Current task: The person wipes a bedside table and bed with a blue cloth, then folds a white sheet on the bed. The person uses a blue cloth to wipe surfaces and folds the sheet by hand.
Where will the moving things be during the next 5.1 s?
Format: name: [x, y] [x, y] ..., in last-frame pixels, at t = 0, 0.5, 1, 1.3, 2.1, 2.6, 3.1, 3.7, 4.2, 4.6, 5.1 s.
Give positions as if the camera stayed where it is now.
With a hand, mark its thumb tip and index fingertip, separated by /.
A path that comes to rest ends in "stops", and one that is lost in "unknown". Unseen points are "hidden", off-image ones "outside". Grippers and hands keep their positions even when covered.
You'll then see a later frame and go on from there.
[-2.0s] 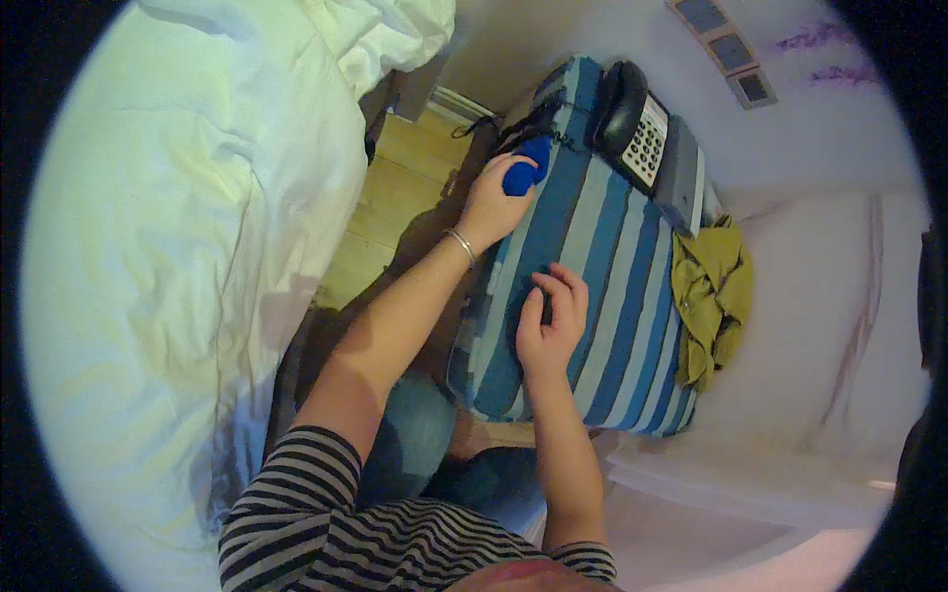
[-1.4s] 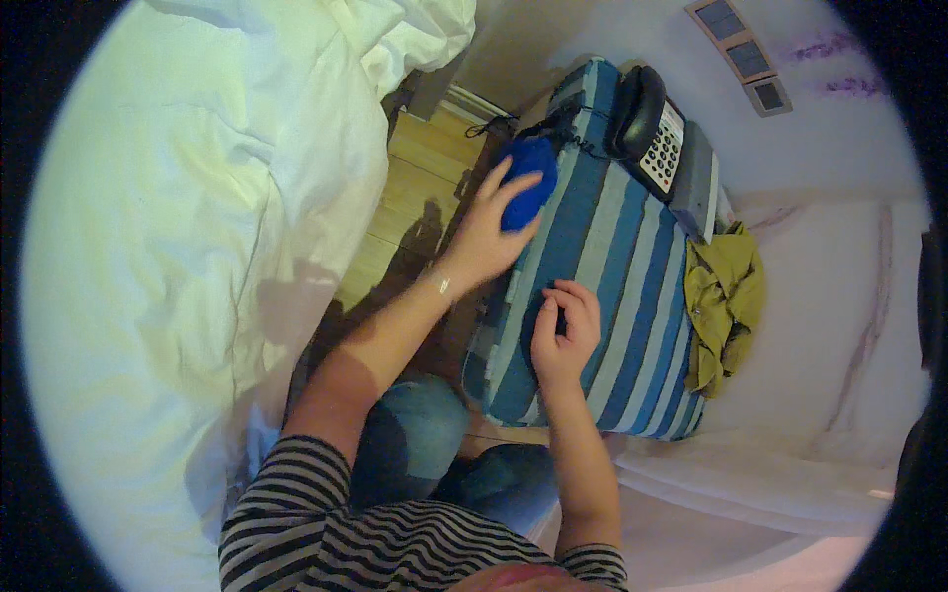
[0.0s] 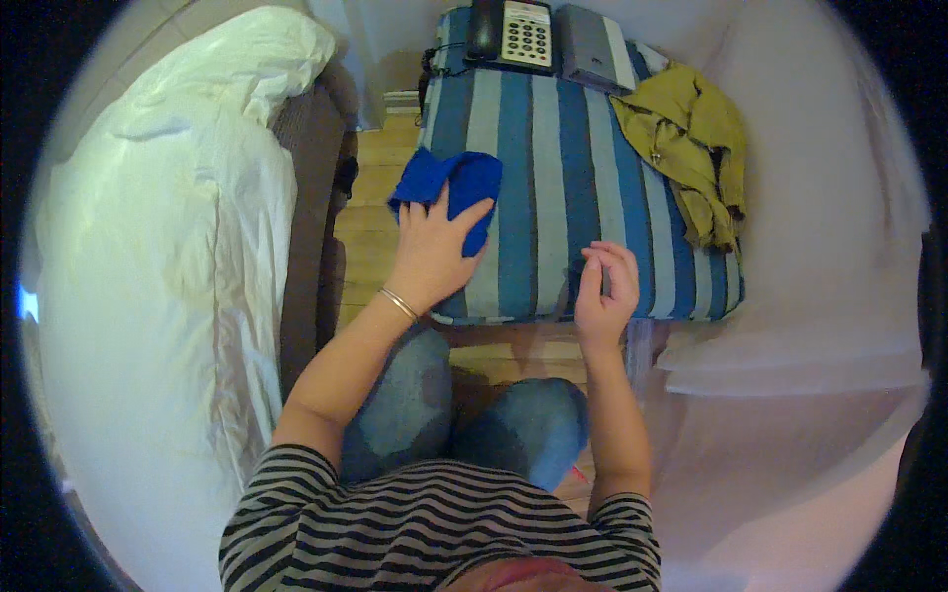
blue cleaning cloth: [449, 192] [585, 273] [623, 228] [571, 194] [544, 282] [628, 280] [522, 299] [561, 294] [616, 307] [430, 302] [513, 320]
left hand: [478, 241]/[489, 200] [576, 351]/[598, 300] [513, 258]/[517, 228] [481, 232]/[484, 208] [465, 228]/[476, 207] [537, 290]/[551, 252] [566, 295]/[582, 259] [582, 315]/[597, 270] [445, 212]/[448, 175] [423, 203]/[429, 178] [411, 202]/[411, 175]
right hand: [596, 258]/[591, 253] [581, 315]/[591, 274] [624, 242]/[622, 220] [558, 208]/[552, 195] [518, 315]/[509, 294] [618, 308]/[625, 285] [501, 320]/[506, 310] [529, 312]/[550, 299] [573, 316]/[588, 308] [440, 335]/[410, 329] [516, 344]/[494, 334]

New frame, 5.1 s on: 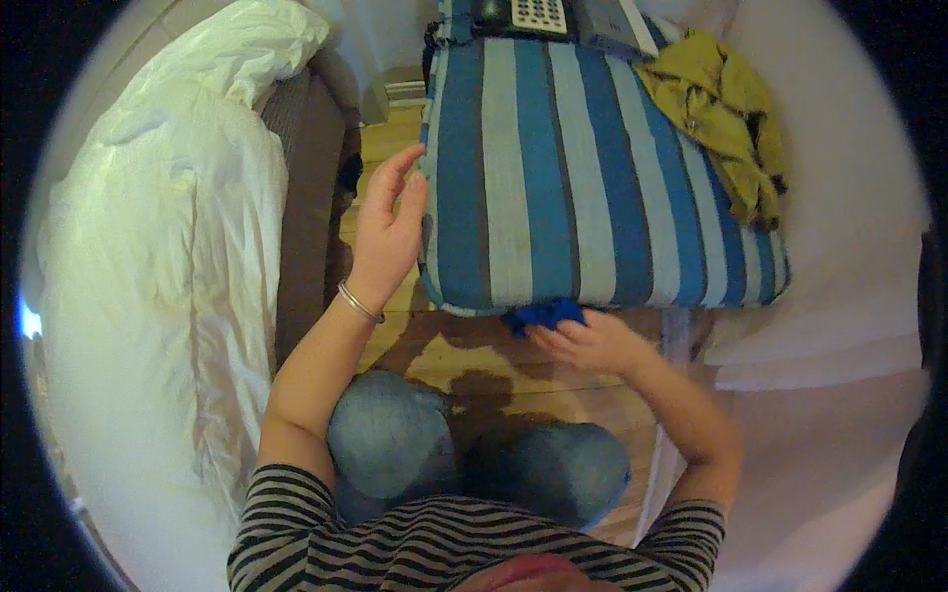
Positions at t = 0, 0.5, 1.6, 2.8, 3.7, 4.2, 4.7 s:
blue cleaning cloth: [544, 317] [475, 242] [562, 175] [610, 157] [562, 66] [662, 174] [744, 279]
left hand: [418, 180]/[416, 151] [432, 190]/[429, 149] [575, 253]/[601, 183] [586, 170]/[611, 170] [553, 94]/[568, 59] [646, 206]/[659, 184] [706, 238]/[691, 210]
right hand: [549, 344]/[523, 334] [504, 289]/[458, 253] [607, 212]/[601, 179] [697, 210]/[688, 196] [588, 92]/[575, 52] [671, 199]/[668, 188] [781, 267]/[765, 213]

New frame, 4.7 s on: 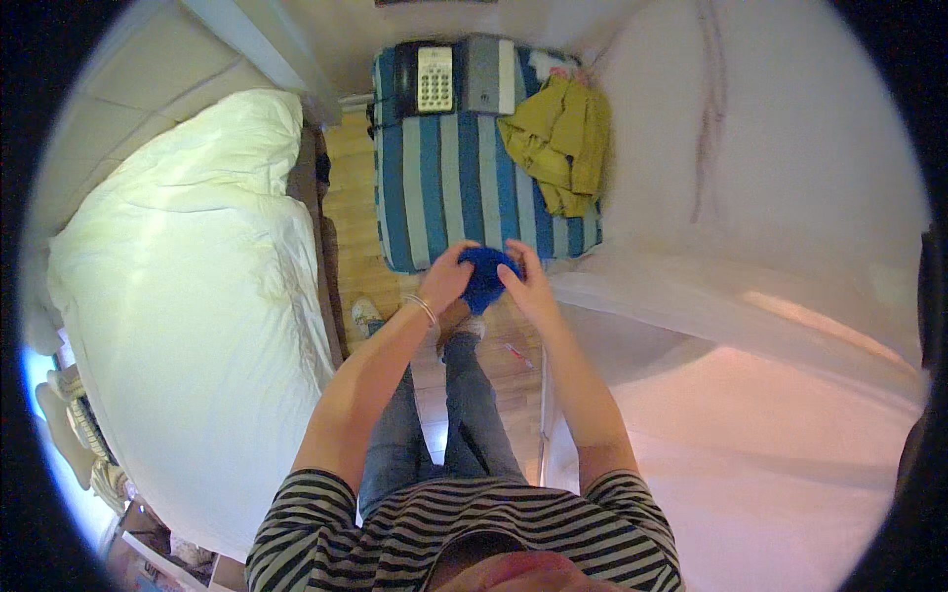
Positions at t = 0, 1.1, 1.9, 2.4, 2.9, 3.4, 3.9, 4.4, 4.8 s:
blue cleaning cloth: [486, 277] [903, 196] hidden [886, 164] hidden [889, 162] hidden hidden hidden
left hand: [472, 264]/[475, 249] [877, 162]/[870, 134] unknown

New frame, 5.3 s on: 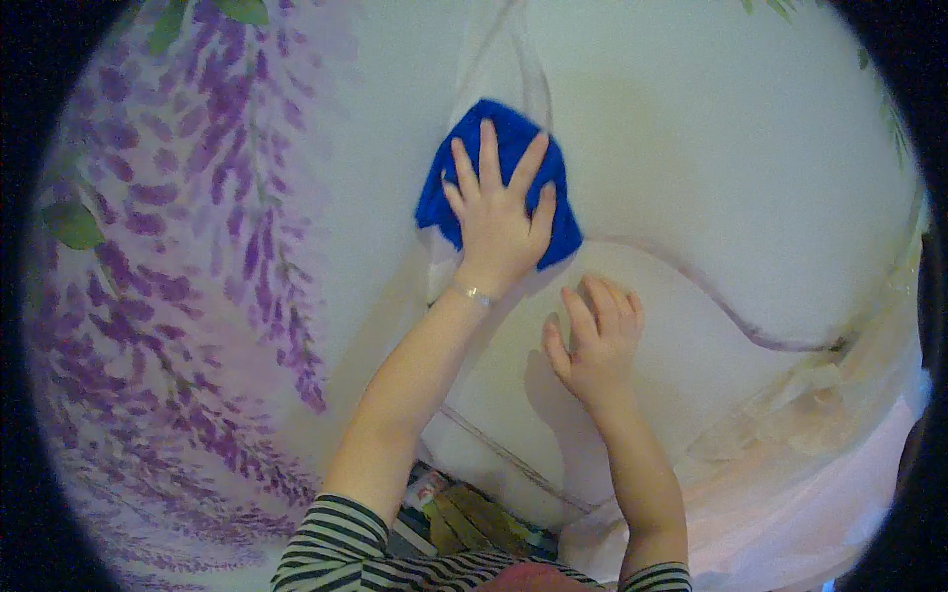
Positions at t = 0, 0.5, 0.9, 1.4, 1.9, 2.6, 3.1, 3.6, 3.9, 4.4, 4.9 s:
blue cleaning cloth: [496, 184] [464, 338] [525, 160] [596, 175] [649, 207] [697, 301] [680, 354] [604, 453] [621, 335] [507, 347] [474, 414]
left hand: [542, 200]/[536, 151] [503, 345]/[483, 307] [591, 172]/[573, 113] [667, 214]/[666, 147] [701, 259]/[725, 202] [715, 362]/[753, 323] [686, 413]/[730, 387] [599, 479]/[640, 471] [660, 395]/[677, 350] [535, 353]/[517, 322] [512, 415]/[469, 391]
right hand: [551, 326]/[563, 294] [527, 331]/[532, 310] [571, 353]/[578, 331] [618, 374]/[628, 358] [684, 374]/[721, 350] [716, 398]/[750, 379] [708, 442]/[721, 431] [656, 476]/[661, 470] [635, 463]/[641, 454] [571, 441]/[572, 427] [526, 415]/[528, 399]

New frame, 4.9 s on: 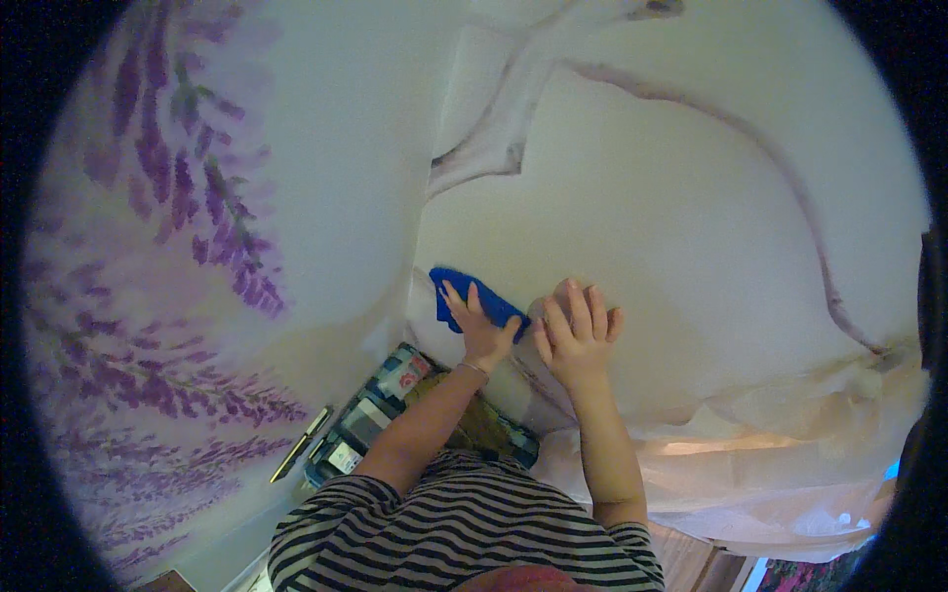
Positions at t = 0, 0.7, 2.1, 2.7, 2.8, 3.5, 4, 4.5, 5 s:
blue cleaning cloth: [476, 303] [445, 307] [545, 347] [620, 341] [600, 363] [585, 394] [582, 363] [514, 324] [462, 337]
left hand: [519, 309]/[473, 275] [480, 312]/[435, 289] [586, 369]/[573, 337] [651, 386]/[668, 362] [629, 398]/[650, 381] [591, 423]/[611, 410] [615, 383]/[614, 353] [546, 320]/[509, 292] [452, 311]/[432, 314]
right hand: [543, 318]/[549, 299] [502, 336]/[499, 322] [589, 416]/[597, 400] [648, 415]/[675, 400] [653, 419]/[684, 403] [630, 437]/[652, 418] [573, 416]/[591, 391] [525, 400]/[530, 367] [503, 384]/[500, 353]

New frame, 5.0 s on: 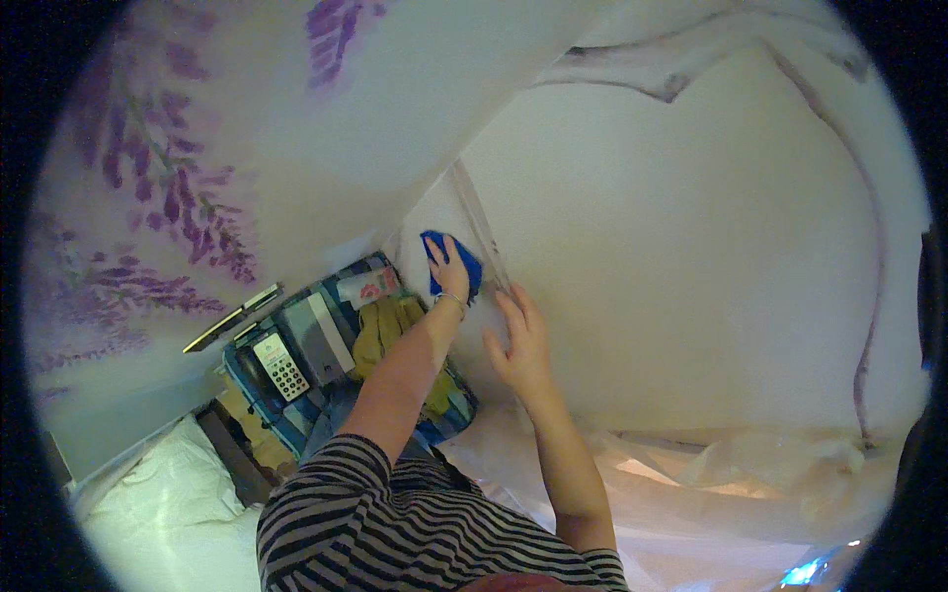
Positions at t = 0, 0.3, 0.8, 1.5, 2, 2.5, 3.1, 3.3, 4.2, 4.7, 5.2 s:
blue cleaning cloth: [450, 266] [527, 177] [431, 242] [760, 27] [550, 26] outside outside [369, 147] [384, 184] [422, 112] [310, 226]
left hand: [454, 234]/[429, 231] [576, 202]/[548, 147] [452, 236]/[423, 210] [801, 109]/[823, 42] [564, 71]/[607, 19] outside [342, 20]/outside [328, 112]/[331, 48] [350, 159]/[355, 113] [348, 172]/[365, 135] [297, 288]/[268, 266]
right hand: [491, 328]/[503, 292] [511, 269]/[533, 233] [470, 269]/[477, 242] [657, 163]/[698, 143] [548, 106]/[586, 69] outside unknown

